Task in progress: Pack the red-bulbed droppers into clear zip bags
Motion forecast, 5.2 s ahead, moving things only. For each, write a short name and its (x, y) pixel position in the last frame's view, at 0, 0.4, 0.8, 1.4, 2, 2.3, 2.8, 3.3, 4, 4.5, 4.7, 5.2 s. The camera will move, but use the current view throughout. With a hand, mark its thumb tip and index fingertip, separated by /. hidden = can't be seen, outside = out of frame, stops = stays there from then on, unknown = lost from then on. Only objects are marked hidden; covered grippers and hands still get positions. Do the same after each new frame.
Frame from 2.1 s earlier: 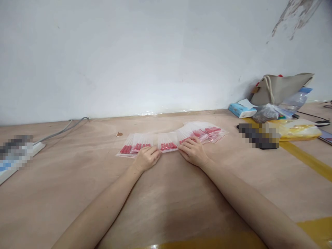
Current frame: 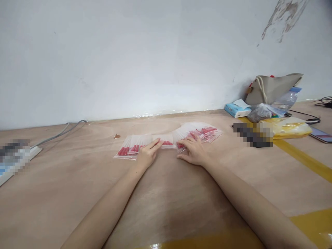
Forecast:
clear zip bag of red droppers: (163, 141) (143, 144) (144, 141) (134, 143) (134, 143) (134, 143) (134, 143) (134, 143) (134, 143) (134, 143) (134, 143) hidden
clear zip bag of red droppers: (182, 138) (181, 140) (170, 145) (168, 144) (169, 143) (169, 142) (168, 143) (168, 143) (167, 142) (168, 142) (168, 142) (141, 139)
stack of bagged droppers: (130, 147) (130, 147) (130, 147) (120, 149) stops
left hand: (155, 147)/(164, 142) (137, 150)/(143, 145) (158, 150)/(158, 143) (168, 160)/(169, 151) (165, 156)/(165, 152) (161, 152)/(164, 152) (162, 153)/(163, 155) (165, 153)/(166, 154) (170, 153)/(171, 155) (159, 150)/(160, 153) (158, 148)/(159, 144) (142, 140)/(140, 136)
right hand: (180, 154)/(177, 146) (187, 149)/(179, 146) (174, 154)/(166, 150) (183, 152)/(180, 152) (180, 150)/(179, 151) (181, 148)/(181, 150) (181, 149)/(181, 152) (179, 150)/(179, 152) (176, 151)/(175, 154) (183, 147)/(180, 150) (183, 148)/(180, 150) (187, 142)/(188, 138)

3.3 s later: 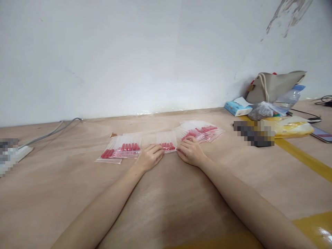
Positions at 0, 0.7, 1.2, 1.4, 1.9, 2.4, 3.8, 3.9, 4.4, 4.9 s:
clear zip bag of red droppers: (167, 142) (165, 142) (167, 142) (167, 141) (139, 138) (130, 142) stops
clear zip bag of red droppers: hidden (184, 134) (184, 134) (184, 134) (184, 135) (171, 140) stops
left hand: (163, 152)/(165, 153) (169, 153)/(170, 154) (157, 150)/(158, 152) (156, 147)/(158, 143) (140, 139)/(137, 135) (157, 147)/(158, 141) (162, 148)/(162, 148) (162, 148)/(162, 148) (166, 150)/(167, 150) (164, 151)/(165, 152)
right hand: (178, 149)/(178, 152) (175, 151)/(174, 153) (182, 146)/(179, 150) (182, 147)/(179, 150) (186, 141)/(187, 137) (179, 146)/(173, 143) (184, 143)/(183, 146) (184, 144)/(183, 146) (171, 149)/(169, 151) (184, 144)/(184, 146)

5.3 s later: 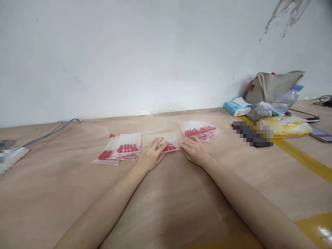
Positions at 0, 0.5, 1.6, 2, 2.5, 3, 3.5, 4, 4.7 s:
clear zip bag of red droppers: (168, 142) (147, 134) (141, 141) stops
clear zip bag of red droppers: (189, 130) (189, 131) (168, 141) stops
left hand: (165, 151)/(168, 144) (142, 143)/(151, 137) (166, 156)/(170, 150) (164, 151)/(165, 150) (160, 151)/(162, 151) (160, 152)/(163, 151) (162, 151)/(163, 151) (164, 152)/(166, 152) (163, 151)/(165, 146)
right hand: (181, 148)/(181, 150) (191, 141)/(188, 134) (180, 147)/(176, 146) (181, 146)/(177, 145) (183, 147)/(181, 148) (182, 147)/(180, 148) (177, 148)/(174, 149) (169, 151)/(169, 151) (181, 147)/(182, 149)

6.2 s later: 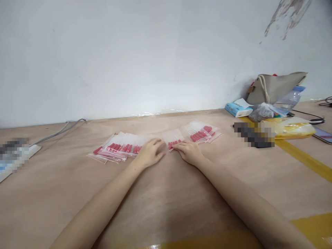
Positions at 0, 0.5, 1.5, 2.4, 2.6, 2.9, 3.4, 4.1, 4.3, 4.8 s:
clear zip bag of red droppers: (174, 140) (172, 140) (170, 139) (169, 141) (169, 140) (170, 141) (171, 142) (173, 142) (173, 141) (169, 144)
left hand: (162, 151)/(164, 142) (168, 150)/(169, 150) (176, 149)/(175, 151) (169, 150)/(170, 151) (171, 151)/(171, 150) (170, 153)/(172, 152) (168, 151)/(170, 151) (169, 152)/(161, 153) (169, 152)/(160, 153) (166, 142)/(168, 141)
right hand: (178, 148)/(172, 148) (185, 146)/(184, 147) (180, 149)/(180, 151) (179, 148)/(177, 149) (175, 148)/(174, 150) (177, 149)/(174, 152) (178, 149)/(177, 152) (181, 147)/(185, 150) (183, 146)/(185, 150) (180, 153)/(181, 150)

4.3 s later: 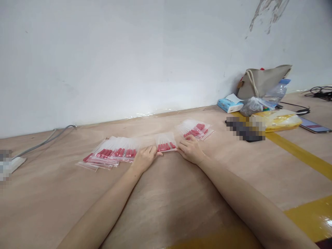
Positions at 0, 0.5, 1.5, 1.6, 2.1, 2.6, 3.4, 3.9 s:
clear zip bag of red droppers: (166, 142) (162, 146) (135, 148) (136, 148) (133, 148) stops
clear zip bag of red droppers: (188, 131) (188, 131) (167, 141) stops
left hand: (163, 154)/(155, 156) (160, 144)/(161, 142) (133, 149)/(131, 144) (136, 146)/(136, 141) (166, 152)/(168, 150) (161, 151)/(164, 150) (162, 152)/(162, 153) (162, 152)/(164, 153)
right hand: (177, 147)/(180, 150) (174, 154)/(175, 151) (170, 154)/(165, 142) (175, 153)/(169, 141) (185, 151)/(176, 145) (180, 147)/(177, 148) (174, 150)/(172, 149) (166, 152)/(166, 152)

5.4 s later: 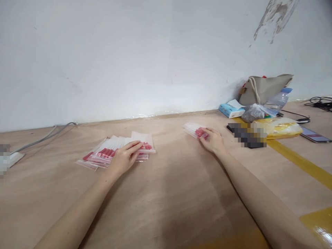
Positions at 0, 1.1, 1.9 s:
clear zip bag of red droppers: (143, 142) (134, 143) (134, 143)
clear zip bag of red droppers: (196, 131) (171, 146) (168, 144)
left hand: (141, 151)/(145, 144) (162, 160)/(166, 154) (162, 154)/(165, 153)
right hand: (201, 136)/(200, 130) (175, 161)/(173, 148) (183, 151)/(178, 151)

